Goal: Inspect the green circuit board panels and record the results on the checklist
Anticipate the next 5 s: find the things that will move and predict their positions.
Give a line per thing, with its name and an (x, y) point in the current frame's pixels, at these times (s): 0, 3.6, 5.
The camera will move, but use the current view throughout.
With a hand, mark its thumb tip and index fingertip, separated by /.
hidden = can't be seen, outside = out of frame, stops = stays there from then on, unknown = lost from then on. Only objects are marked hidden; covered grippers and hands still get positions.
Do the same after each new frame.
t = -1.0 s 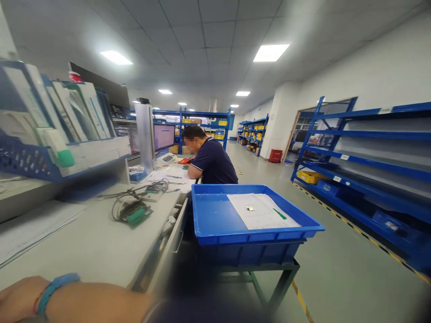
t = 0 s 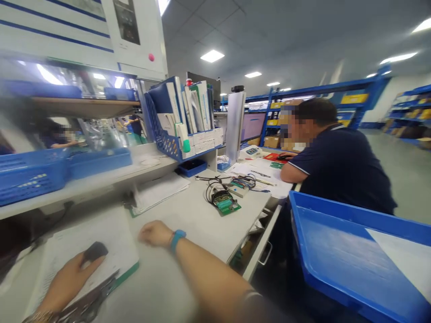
right hand: (141, 238)/(141, 239) (130, 198)/(136, 222) unknown

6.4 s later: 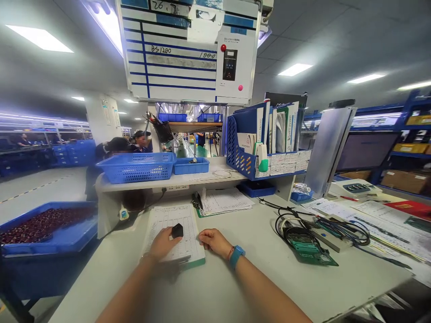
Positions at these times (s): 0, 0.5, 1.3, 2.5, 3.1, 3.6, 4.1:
right hand: (198, 235)/(200, 242) (198, 241)/(197, 244) stops

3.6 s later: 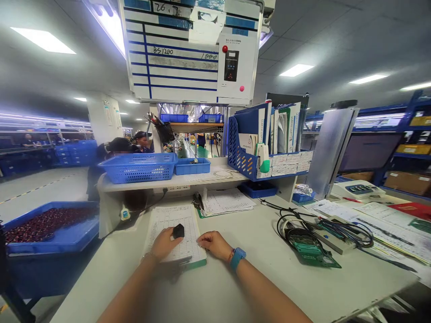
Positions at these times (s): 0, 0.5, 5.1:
right hand: (200, 244)/(197, 245) (201, 244)/(197, 245) (284, 244)/(269, 279)

